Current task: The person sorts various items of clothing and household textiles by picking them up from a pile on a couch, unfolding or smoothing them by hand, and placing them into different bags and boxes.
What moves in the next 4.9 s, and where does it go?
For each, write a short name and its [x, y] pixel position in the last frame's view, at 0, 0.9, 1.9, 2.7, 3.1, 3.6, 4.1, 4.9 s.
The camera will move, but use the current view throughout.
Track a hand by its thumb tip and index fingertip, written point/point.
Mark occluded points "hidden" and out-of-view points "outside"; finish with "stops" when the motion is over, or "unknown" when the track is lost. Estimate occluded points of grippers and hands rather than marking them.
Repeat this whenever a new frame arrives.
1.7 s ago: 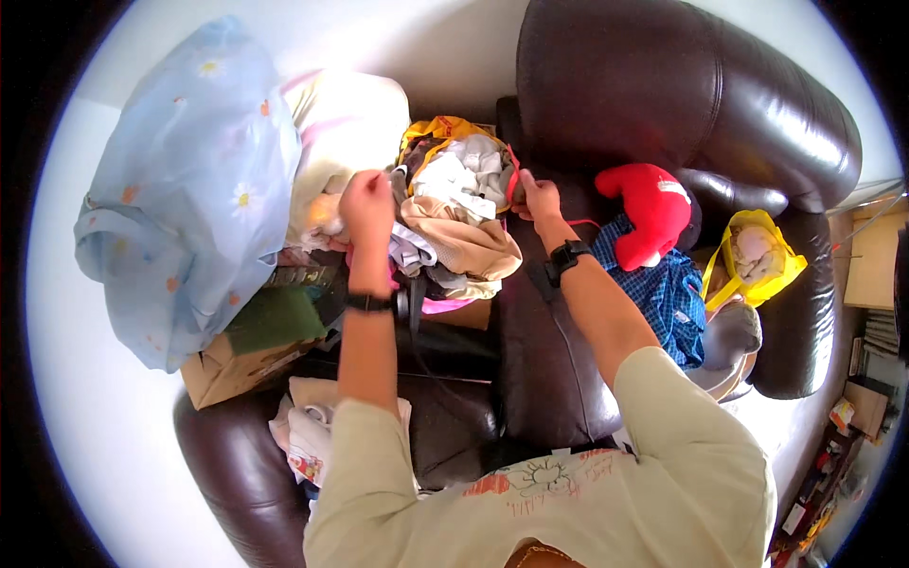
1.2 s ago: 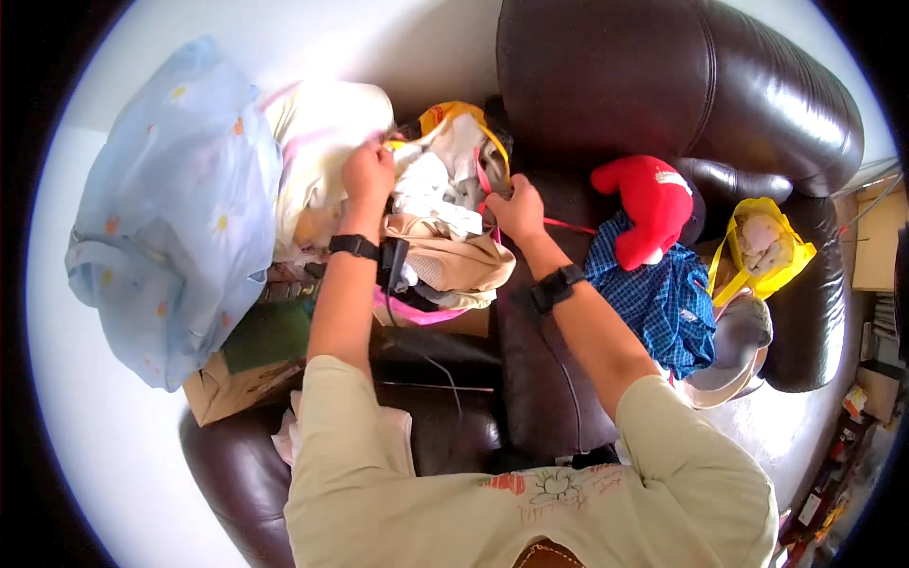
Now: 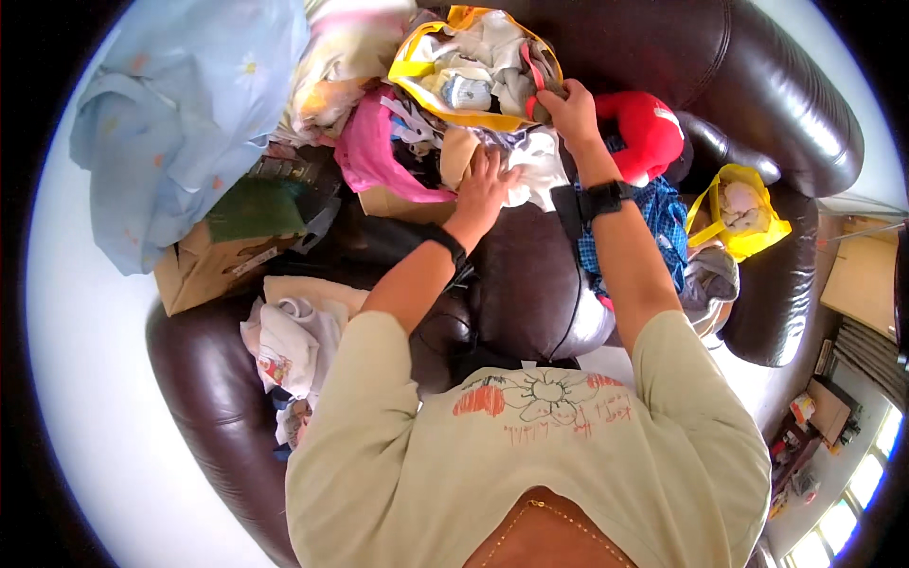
large orange-yellow tote bag: [476, 68] [492, 70] [585, 166] [585, 118] [640, 126] [640, 163] [621, 189] [621, 189]
beige garment: [457, 156] hidden [413, 138] [413, 138] [413, 138] [413, 138] [413, 138] [459, 115]
small white garment: [537, 168] [454, 138] [452, 127] [452, 127] [452, 127] [452, 127] [452, 127] hidden
left hand: [504, 185]/[519, 169] [427, 136]/[411, 126] [543, 217]/[513, 162] [439, 92]/[430, 95] outside [348, 123]/[348, 130] [388, 131]/[381, 102] [346, 158]/[343, 154]
right hand: [543, 96]/[551, 94] [583, 92]/[577, 94] [682, 188]/[717, 178] [729, 150]/[756, 155] [812, 216]/[804, 214] [779, 250]/[783, 248] [473, 224]/[483, 186] [457, 139]/[484, 112]

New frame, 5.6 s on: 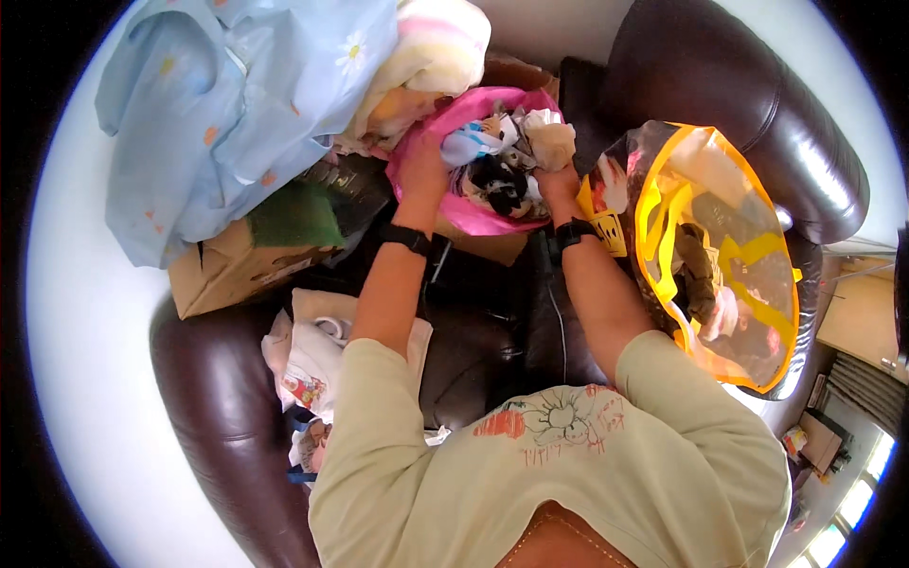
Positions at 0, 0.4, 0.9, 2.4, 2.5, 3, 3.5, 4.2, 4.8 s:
pink plastic bag: [476, 160] [500, 156] [513, 154] [448, 326] [459, 324] [502, 395] [481, 428] [564, 488] [528, 398]
beige garment: [548, 142] [549, 144] [430, 187] [487, 405] stops
left hand: [444, 153]/[440, 141] [442, 125]/[441, 115] [400, 172]/[397, 159] [329, 239]/[326, 238] [356, 264]/[343, 255] [390, 252]/[386, 236] [339, 243]/[335, 218] [419, 330]/[411, 307] [538, 410]/[546, 382]
right hand: [530, 165]/[556, 148] [531, 169]/[553, 149] [439, 203]/[434, 176] [508, 197]/[510, 188] [471, 254]/[467, 240] [442, 329]/[435, 303] [548, 315]/[560, 304] [618, 352]/[612, 355] [630, 376]/[640, 373]

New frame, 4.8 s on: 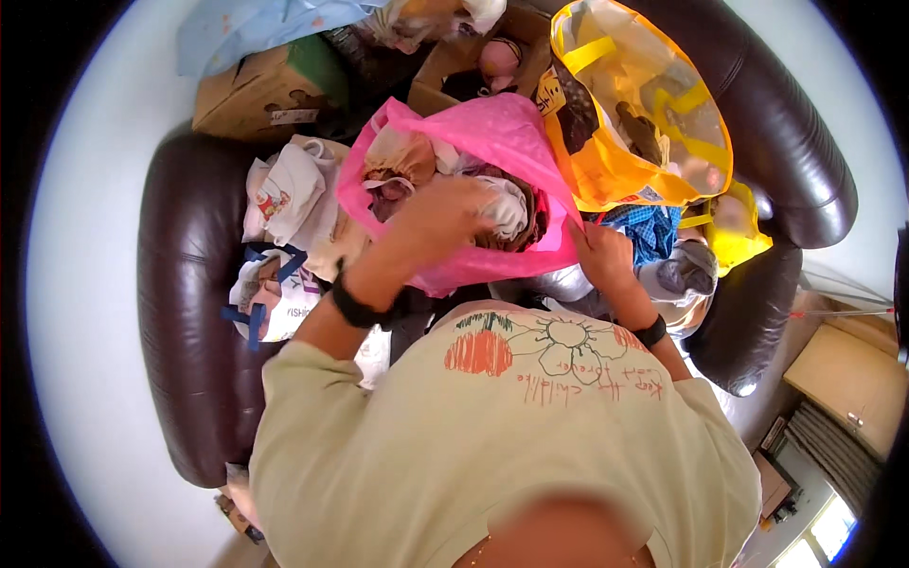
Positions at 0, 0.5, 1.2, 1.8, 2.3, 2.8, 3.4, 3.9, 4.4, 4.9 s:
pink plastic bag: [462, 196] [476, 199] [450, 206] [459, 206] [486, 202] [477, 203] [458, 187] [513, 182] [468, 210] [486, 212]
left hand: [470, 222]/[483, 193] [430, 167]/[418, 168] [337, 189]/[335, 198] [377, 150]/[364, 151] [434, 183]/[424, 188] [423, 181]/[416, 186] [436, 178]/[439, 163] [483, 165]/[489, 145] [402, 147]/[398, 150] [436, 173]/[433, 177]
right hand: [571, 229]/[585, 240] [598, 248]/[607, 256] [486, 143]/[490, 121] [519, 108]/[519, 92] [579, 272]/[600, 262] [581, 245]/[588, 248] [521, 241]/[521, 235] [540, 199]/[539, 197] [615, 240]/[622, 234] [580, 228]/[593, 226]

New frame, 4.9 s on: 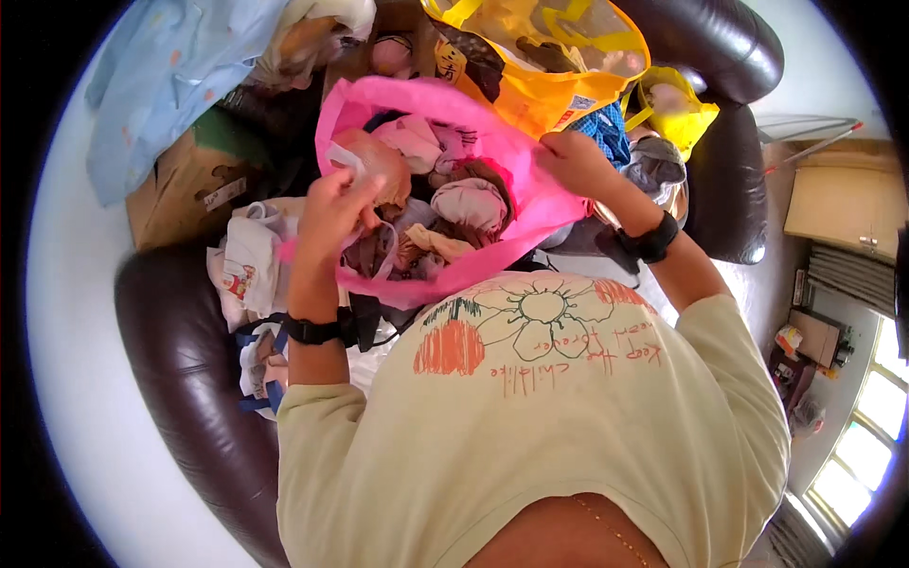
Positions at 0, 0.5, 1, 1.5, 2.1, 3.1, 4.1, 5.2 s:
pink plastic bag: [443, 192] [419, 186] [384, 174] [356, 198] [362, 177] [383, 172] [378, 172] [387, 181]
white cloth with red cartoon print: [253, 266] [253, 266] [253, 266] [253, 266] [253, 266] [248, 254] [239, 250] [390, 172]
left hand: [380, 175]/[379, 181] [455, 187]/[449, 171] [367, 148]/[374, 151] [262, 277]/[258, 275] [302, 264]/[251, 260] [299, 242]/[254, 253] [270, 260]/[244, 266] [391, 211]/[373, 175]
right hand: [538, 169]/[550, 162] [481, 129]/[473, 137] [390, 170]/[367, 168] [337, 86]/[339, 108] [376, 112]/[369, 137] [423, 117]/[408, 148] [433, 117]/[415, 147] [508, 87]/[489, 114]

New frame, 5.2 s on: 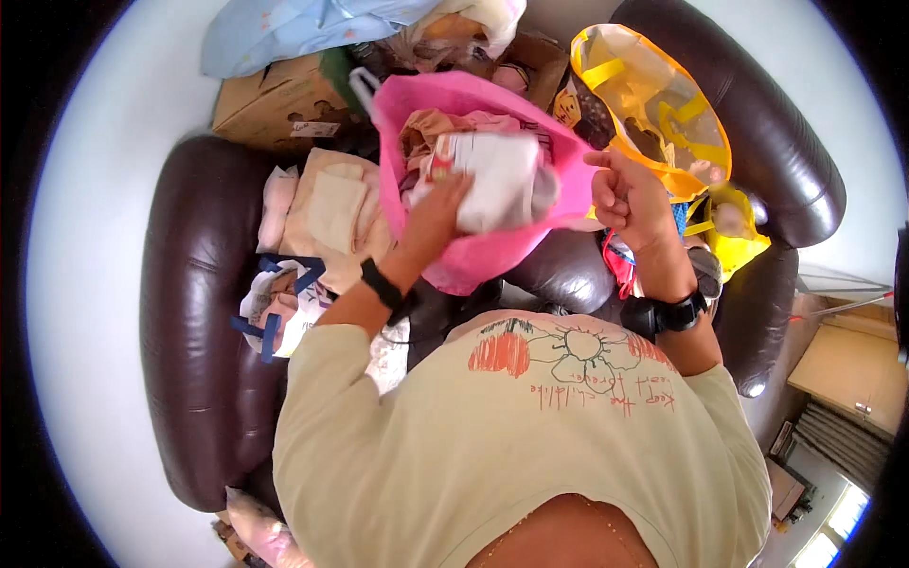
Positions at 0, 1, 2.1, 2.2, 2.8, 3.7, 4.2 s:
pink plastic bag: [483, 182] [500, 196] [499, 194] [497, 195] [504, 198] stops
white cloth with red cartoon print: [486, 177] [477, 180] [452, 167] [452, 167] [452, 167] [452, 167] hidden
folded cream fluffy towel: [341, 207] [341, 207] [299, 164] [293, 160] [518, 261] [485, 196] [491, 221]
left hand: [463, 213]/[463, 175] [481, 224]/[476, 187] [293, 190]/[290, 184] [280, 186]/[281, 175] [482, 266]/[497, 232] [509, 216]/[518, 168] [461, 164]/[455, 139]
right hand: [611, 151]/[588, 166] [661, 254]/[642, 265] [675, 264]/[656, 273] [673, 263]/[654, 271] [667, 251]/[643, 251] [672, 254]/[647, 257] [677, 259]/[653, 262]

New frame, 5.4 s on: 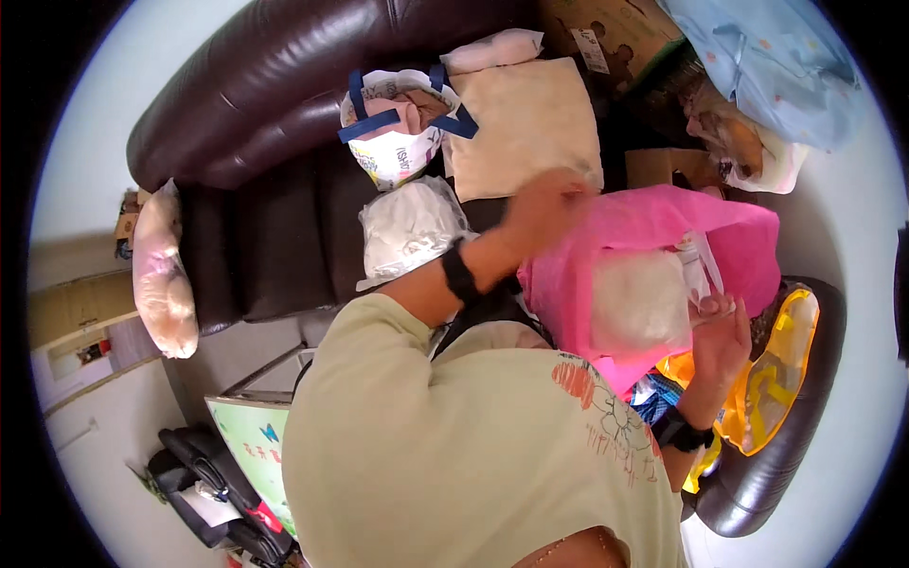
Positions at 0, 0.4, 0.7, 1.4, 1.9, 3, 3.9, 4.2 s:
pink plastic bag: [642, 281] [647, 273] [646, 270] [648, 270] [646, 265] [691, 294] [696, 300] [677, 290]
small translucent packet with pink cloth: [493, 51] [493, 51] [493, 51] [493, 51] [501, 35] [749, 247] [697, 357] [701, 357]
left hand: [586, 210]/[585, 197] [468, 151]/[444, 158] [475, 147]/[471, 150] [499, 116]/[489, 104] [491, 66]/[479, 53] [701, 176]/[717, 175] [704, 316]/[694, 304] [681, 77]/[656, 54]
right hand: [744, 307]/[736, 304] [739, 318]/[728, 307] [734, 313]/[725, 305] [730, 313]/[720, 300] [728, 316]/[721, 310] [734, 388]/[721, 391] [715, 398]/[697, 403] [719, 413]/[704, 409]

